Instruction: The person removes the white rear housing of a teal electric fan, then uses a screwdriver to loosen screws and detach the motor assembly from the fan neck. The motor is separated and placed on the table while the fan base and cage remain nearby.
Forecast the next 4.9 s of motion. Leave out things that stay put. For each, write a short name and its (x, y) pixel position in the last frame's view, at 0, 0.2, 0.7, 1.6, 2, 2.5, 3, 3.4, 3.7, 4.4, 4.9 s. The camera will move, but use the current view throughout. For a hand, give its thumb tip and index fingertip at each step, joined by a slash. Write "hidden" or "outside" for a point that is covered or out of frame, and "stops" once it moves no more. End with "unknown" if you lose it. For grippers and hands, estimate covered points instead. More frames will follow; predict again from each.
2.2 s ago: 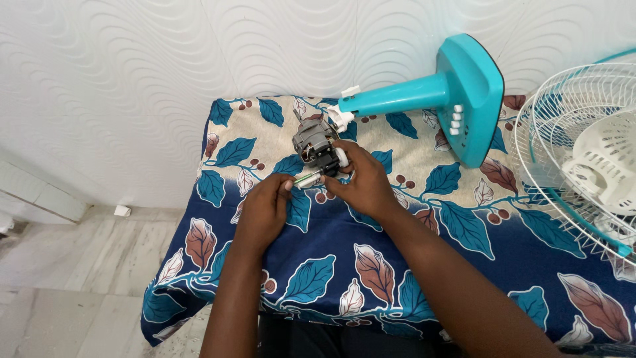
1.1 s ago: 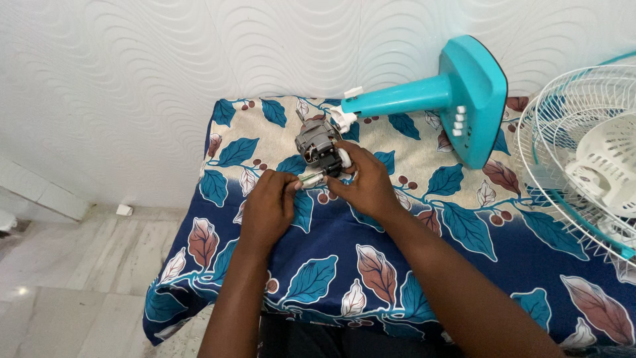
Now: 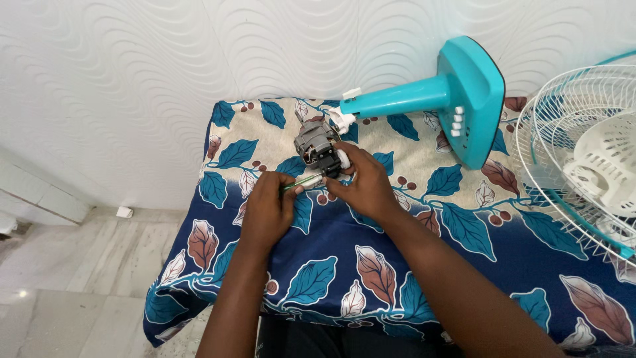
left hand: (299, 185)/(289, 181) (299, 182)/(293, 185) (300, 188)/(289, 181) (305, 188)/(296, 184) (303, 185)/(302, 181) (301, 185)/(300, 179) (301, 184)/(299, 181) (297, 184)/(297, 183) stops

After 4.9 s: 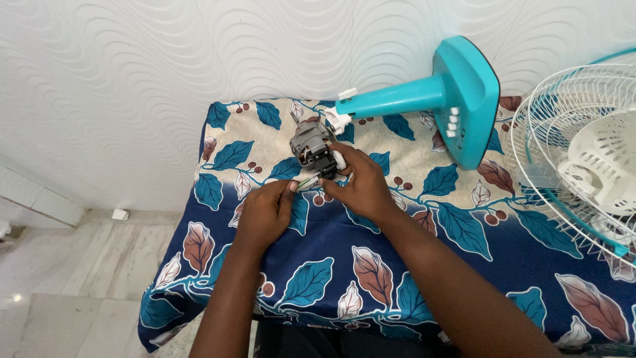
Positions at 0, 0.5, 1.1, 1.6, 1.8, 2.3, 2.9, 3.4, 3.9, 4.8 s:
grey metal fan motor: (313, 148) (313, 148) (314, 148) (313, 148) (313, 149) (312, 138) (318, 150) (323, 155) (323, 158) (312, 152)
green-handled screwdriver: (301, 184) (303, 184) (302, 180) (305, 180) (301, 176) (346, 163) (356, 174) (363, 183) (365, 160) (342, 177)
left hand: (295, 185)/(294, 189) (297, 188)/(297, 185) (298, 186)/(292, 185) (301, 183)/(299, 181) (294, 180)/(292, 178) (348, 170)/(343, 161) (326, 156)/(299, 131) (338, 169)/(305, 135) (338, 174)/(308, 131) (322, 152)/(294, 126)
right hand: (322, 184)/(332, 144) (321, 184)/(331, 144) (321, 184)/(332, 144) (321, 183)/(330, 143) (320, 179)/(334, 140) (360, 141)/(343, 159) (363, 141)/(353, 168) (364, 141)/(356, 163) (338, 163)/(344, 160) (352, 151)/(347, 170)

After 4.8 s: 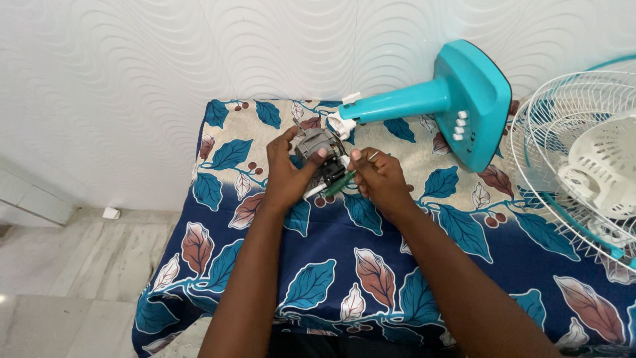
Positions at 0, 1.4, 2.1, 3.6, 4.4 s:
green-handled screwdriver: (347, 178) (305, 190) (308, 193) (303, 197) (313, 190)
left hand: (327, 153)/(298, 125) (295, 191)/(294, 189) (299, 191)/(295, 202) (311, 198)/(302, 195) (313, 194)/(307, 192)
right hand: (357, 152)/(351, 171) (328, 190)/(343, 144) stops

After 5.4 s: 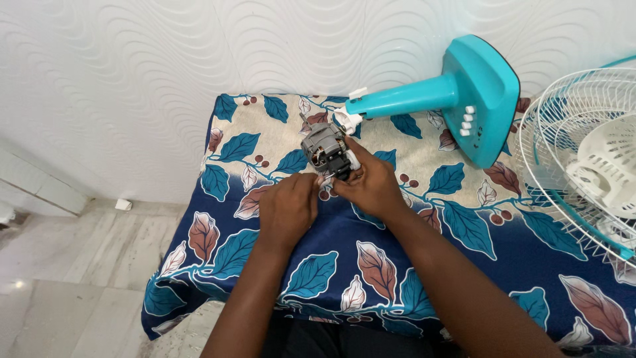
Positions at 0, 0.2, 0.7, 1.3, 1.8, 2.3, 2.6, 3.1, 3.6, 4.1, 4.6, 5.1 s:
green-handled screwdriver: (324, 180) (336, 175) (316, 172) (349, 174) (361, 186) (354, 180) (356, 189) (341, 199) (306, 177) (311, 186) stops
left hand: (320, 181)/(315, 179) (331, 179)/(322, 180) (314, 177)/(307, 175) (326, 166)/(322, 164) (333, 177)/(327, 175) (333, 180)/(325, 174) (334, 181)/(326, 176) (333, 179)/(326, 179) (304, 184)/(302, 178) (315, 191)/(313, 180) stops
right hand: (333, 184)/(347, 137) (330, 185)/(347, 138) (338, 173)/(353, 140) (354, 185)/(357, 194) (367, 184)/(362, 201) (365, 185)/(358, 203) (358, 192)/(357, 205) (334, 198)/(339, 204) (343, 168)/(357, 167) (334, 187)/(351, 139) stops

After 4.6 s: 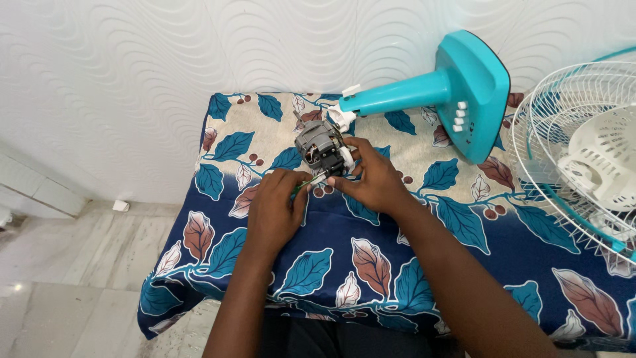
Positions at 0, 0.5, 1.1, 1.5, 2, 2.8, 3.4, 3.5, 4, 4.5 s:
green-handled screwdriver: (304, 185) (304, 184) (304, 185) (307, 186) (312, 181) (316, 179) (314, 181) (319, 177) (313, 182) (318, 176)
left hand: (309, 188)/(307, 178) (309, 189)/(307, 178) (310, 188)/(307, 179) (309, 192)/(306, 181) (312, 185)/(307, 180) (316, 182)/(308, 181) stops

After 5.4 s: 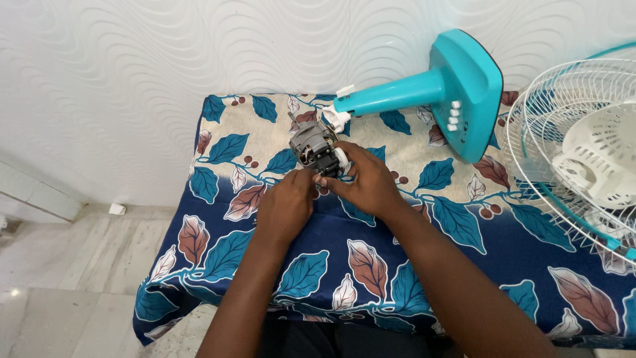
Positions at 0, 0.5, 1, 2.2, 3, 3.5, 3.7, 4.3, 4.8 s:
grey metal fan motor: (315, 148) (315, 149) (315, 149) (313, 150) (331, 152) (328, 161) (325, 168) (299, 202) (300, 224)
green-handled screwdriver: (320, 175) (318, 176) (320, 175) (309, 168) (354, 139) (355, 149) (358, 157) hidden hidden
teal fan base with neck: (441, 89) (441, 89) (441, 89) (441, 89) (446, 86) (440, 83) (434, 84) (388, 87) (374, 101)
left hand: (315, 185)/(309, 178) (315, 178)/(310, 177) (315, 184)/(311, 177) (314, 175)/(305, 169) (375, 121)/(362, 73) (365, 123)/(357, 89) (362, 130)/(350, 95) (330, 140)/(307, 109) (321, 153)/(301, 133)
right hand: (320, 185)/(334, 144) (322, 186)/(336, 144) (321, 186)/(335, 145) (324, 180)/(340, 141) (326, 175)/(353, 152) (326, 187)/(352, 158) (324, 192)/(351, 158) (314, 229)/(318, 183) (315, 249)/(331, 206)

